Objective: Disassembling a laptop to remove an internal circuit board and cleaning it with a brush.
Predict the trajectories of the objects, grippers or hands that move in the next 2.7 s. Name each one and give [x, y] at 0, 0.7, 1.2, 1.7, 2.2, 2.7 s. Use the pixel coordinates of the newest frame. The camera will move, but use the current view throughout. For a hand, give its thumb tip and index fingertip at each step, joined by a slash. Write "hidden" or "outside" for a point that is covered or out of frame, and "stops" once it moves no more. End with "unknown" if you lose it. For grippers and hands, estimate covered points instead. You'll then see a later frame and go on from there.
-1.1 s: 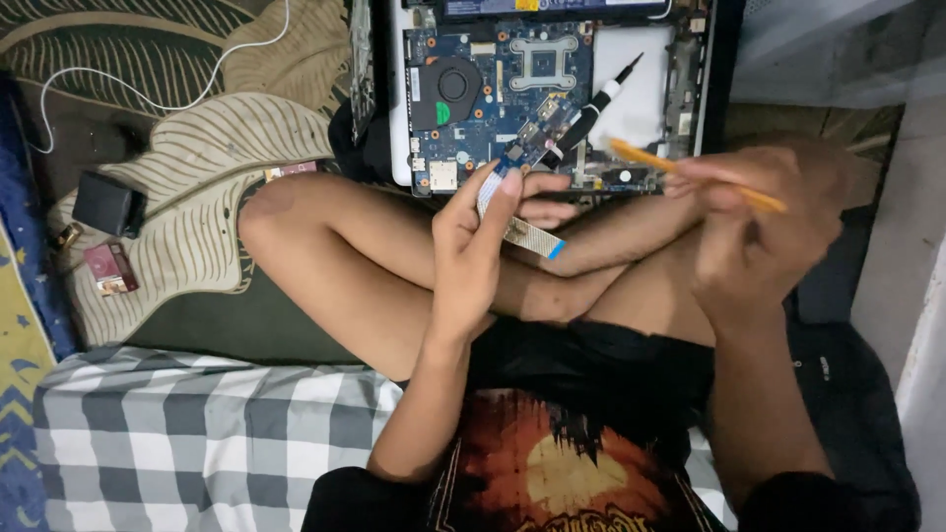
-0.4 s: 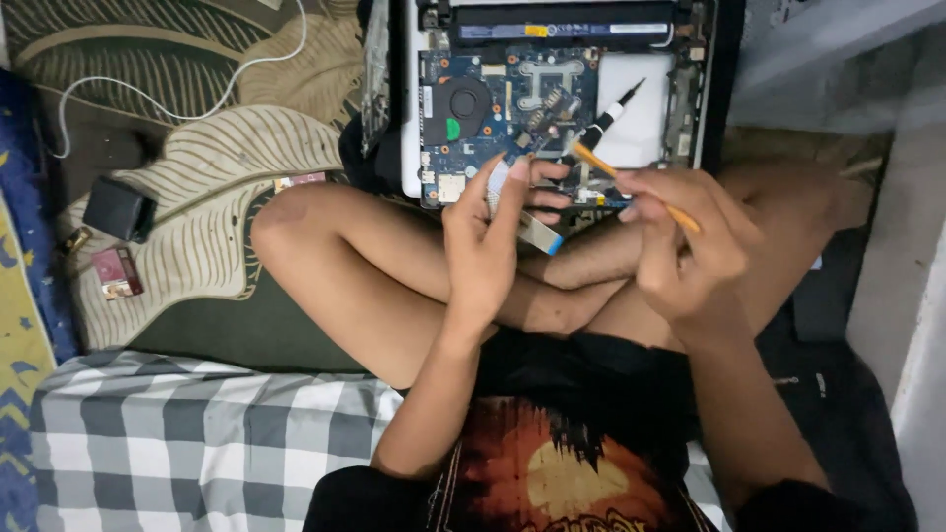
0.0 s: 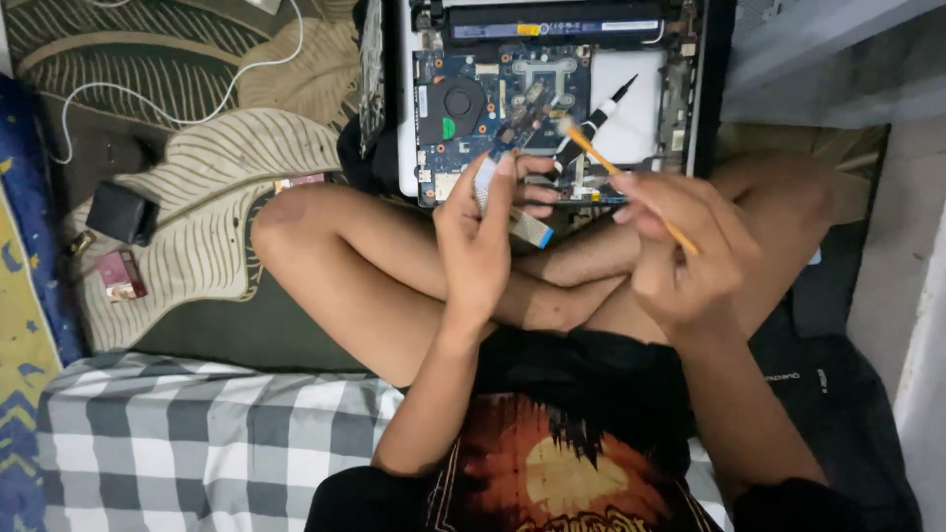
small blue circuit board with ribbon cable: [517, 124] [529, 127] [535, 133] [547, 132] [542, 131] [473, 98]
orange-handled brush: [627, 186] [643, 153] [641, 219] [639, 235] [898, 229] [806, 288]
black and white screwdriver: [594, 123] [617, 142] stops
left hand: [508, 165]/[529, 150] [513, 168]/[534, 151] [515, 172]/[546, 170] [530, 178]/[558, 180] [515, 174]/[534, 190] [438, 136]/[472, 152]
right hand: [633, 210]/[615, 186] [648, 177]/[626, 156] [663, 262]/[645, 220] [652, 238]/[648, 219] [901, 207]/[898, 205] [774, 288]/[803, 307]

